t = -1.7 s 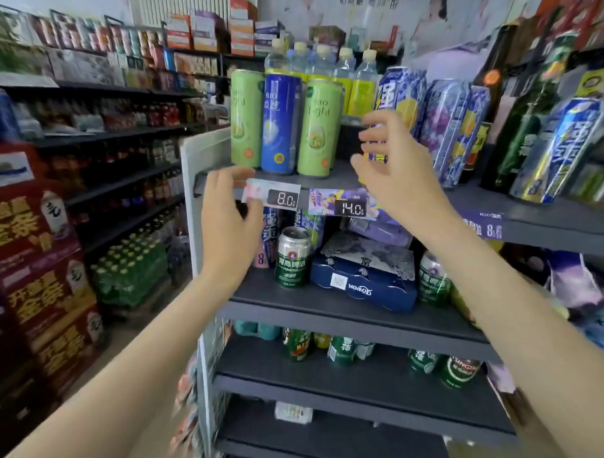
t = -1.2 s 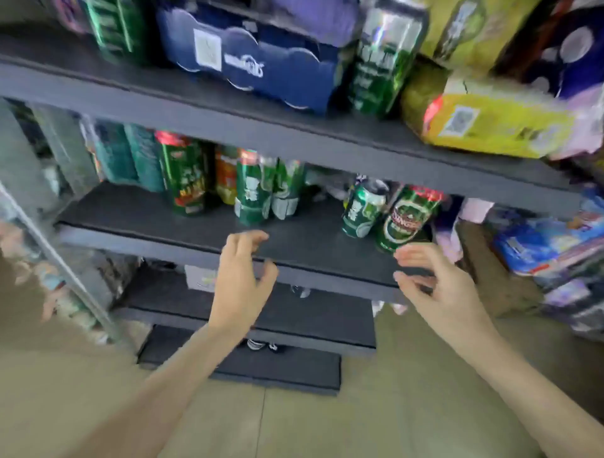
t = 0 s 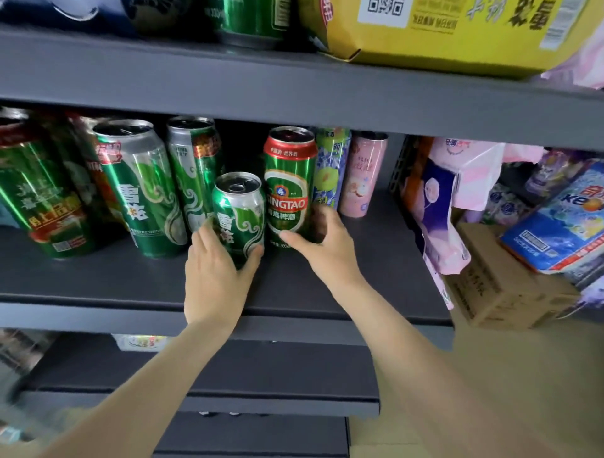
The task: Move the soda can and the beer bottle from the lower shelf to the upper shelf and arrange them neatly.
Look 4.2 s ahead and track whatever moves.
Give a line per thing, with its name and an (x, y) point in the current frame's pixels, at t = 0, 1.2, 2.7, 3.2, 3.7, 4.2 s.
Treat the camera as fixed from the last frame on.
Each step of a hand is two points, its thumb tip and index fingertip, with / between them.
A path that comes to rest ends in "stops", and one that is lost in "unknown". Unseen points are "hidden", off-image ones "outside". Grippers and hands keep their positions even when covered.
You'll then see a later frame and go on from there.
tall green Tsingtao can with red rim: (288, 187) (270, 204) stops
blue and green RIO Strong can: (329, 167) (368, 251) hidden outside stops
small silver and green Tsingtao can: (253, 19) (253, 19) (253, 19) (253, 19) outside (220, 299)
left hand: (259, 245)/(218, 232) (244, 254)/(204, 228) unknown
right hand: (281, 231)/(308, 208) (322, 279)/(371, 230) unknown

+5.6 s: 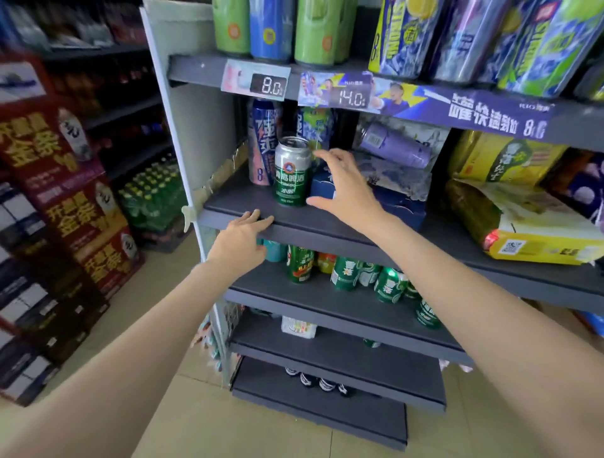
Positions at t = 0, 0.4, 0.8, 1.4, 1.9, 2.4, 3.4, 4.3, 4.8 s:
small silver and green Tsingtao can: (293, 171) (292, 169) (311, 178) (399, 314) (406, 298) (412, 293) stops
tall green beer can with red rim and promo print: (300, 263) (300, 263) (300, 263) (300, 263) (300, 263) (300, 263) (300, 255) (470, 201) (467, 237)
left hand: (260, 241)/(271, 208) (255, 238)/(270, 207) (258, 243)/(265, 208) (272, 319)/(277, 295) (275, 323)/(281, 301) (290, 335)/(293, 313) (200, 351)/(198, 327) (321, 247)/(330, 215) (319, 280)/(329, 254)
right hand: (306, 198)/(315, 154) (274, 167)/(298, 148) (304, 184)/(337, 164) (392, 315)/(413, 311) (409, 303)/(421, 286) (417, 306)/(427, 282) (283, 255)/(312, 238) (451, 203)/(506, 152) (451, 254)/(497, 189)

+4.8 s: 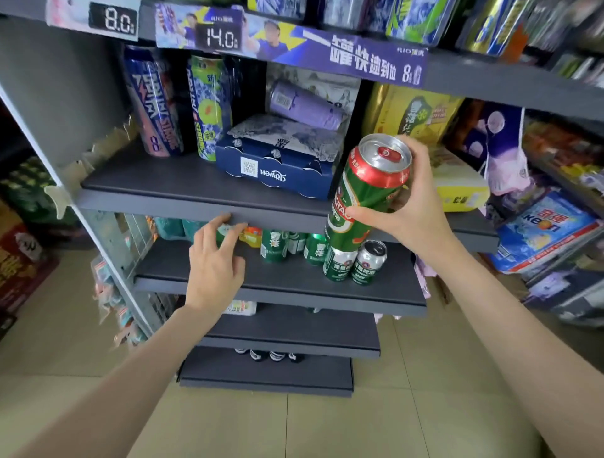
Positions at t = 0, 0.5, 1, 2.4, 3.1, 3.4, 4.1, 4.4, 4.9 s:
small green Snow beer can: (317, 248) (317, 248) (317, 248) (317, 248) (317, 248) (317, 248) (326, 260) (345, 325) (340, 325)
small silver and green Tsingtao can: (369, 262) (369, 262) (369, 262) (330, 345) (317, 317) stops
small silver and green Tsingtao can: (340, 263) (340, 263) (340, 263) (283, 343) (281, 307) (285, 311) stops
tall green beer can with red rim and promo print: (365, 194) (305, 262) (298, 248) stops
left hand: (231, 256)/(241, 227) (201, 312)/(209, 285) (226, 315)/(235, 290) (291, 351)/(281, 330) (279, 325)/(275, 304) (282, 319)/(289, 302) (282, 300)/(281, 285) (280, 322)/(285, 302) (272, 355)/(277, 336)
right hand: (345, 211)/(385, 140) (288, 272)/(316, 238) (286, 250)/(319, 226) (321, 353)/(331, 328) (320, 335)/(331, 315) (337, 317)/(332, 305) (319, 262)/(337, 262) (339, 341)/(361, 323) (332, 321)/(348, 312)

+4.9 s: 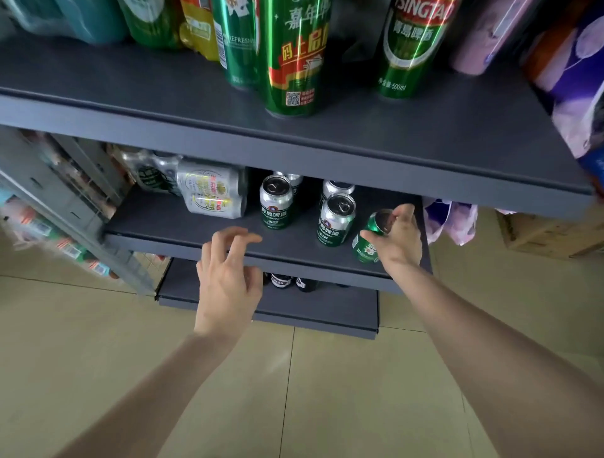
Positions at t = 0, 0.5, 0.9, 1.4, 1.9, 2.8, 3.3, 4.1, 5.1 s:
small green Snow beer can: (375, 236) (362, 236) stops
slim pink RIO can: (491, 36) (491, 36) (491, 36) (499, 11) (543, 81) hidden hidden hidden hidden
left hand: (244, 270)/(256, 240) (280, 239)/(299, 204) (395, 134)/(360, 89) (399, 133)/(368, 73) (345, 196)/(348, 92) unknown
right hand: (361, 229)/(391, 216) (391, 259)/(389, 244) (489, 52)/outside outside unknown

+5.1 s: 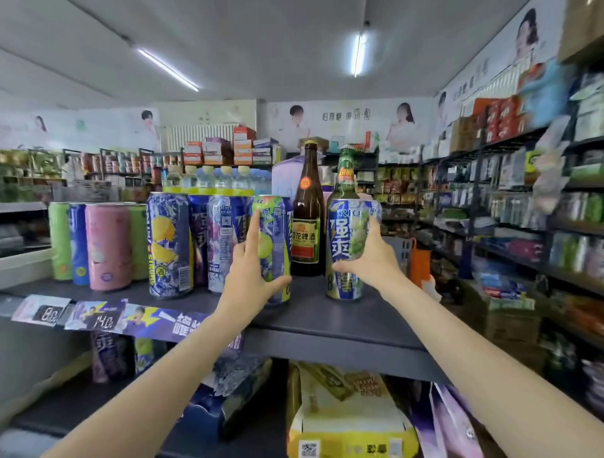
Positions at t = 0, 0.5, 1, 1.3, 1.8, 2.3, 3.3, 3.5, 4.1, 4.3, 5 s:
blue and green RIO Strong can: (271, 248) (261, 246) (262, 247) (261, 248) (262, 247) (253, 261) stops
blue and silver RIO Strong can: (346, 248) (301, 248) stops
green glass beer bottle: (344, 194) (344, 194) (344, 194) (343, 221) (352, 209) outside outside outside outside outside outside
left hand: (291, 274)/(256, 206) (282, 268)/(247, 215) (281, 269)/(248, 214) (281, 269)/(247, 213) (282, 267)/(247, 211) outside outside outside outside outside outside
right hand: (329, 264)/(369, 212) (283, 261)/(319, 211) (337, 215)/(374, 187) (321, 223)/(365, 191) (326, 207)/(369, 161) outside outside outside outside outside outside

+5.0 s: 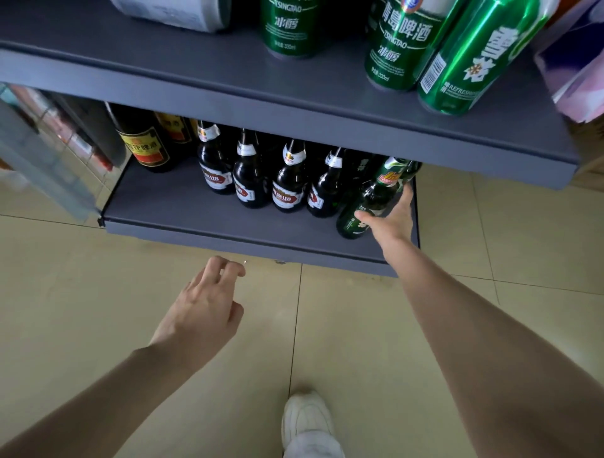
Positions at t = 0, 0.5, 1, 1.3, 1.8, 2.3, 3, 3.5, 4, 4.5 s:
green glass beer bottle: (375, 198) (371, 188) (370, 191) (386, 184) hidden hidden hidden hidden hidden hidden
left hand: (231, 298)/(244, 269) (245, 289)/(253, 264) (250, 272)/(259, 242) (208, 322)/(237, 250) unknown
right hand: (357, 212)/(399, 183) (354, 190)/(390, 176) (359, 204)/(388, 196) (358, 241)/(371, 202) unknown

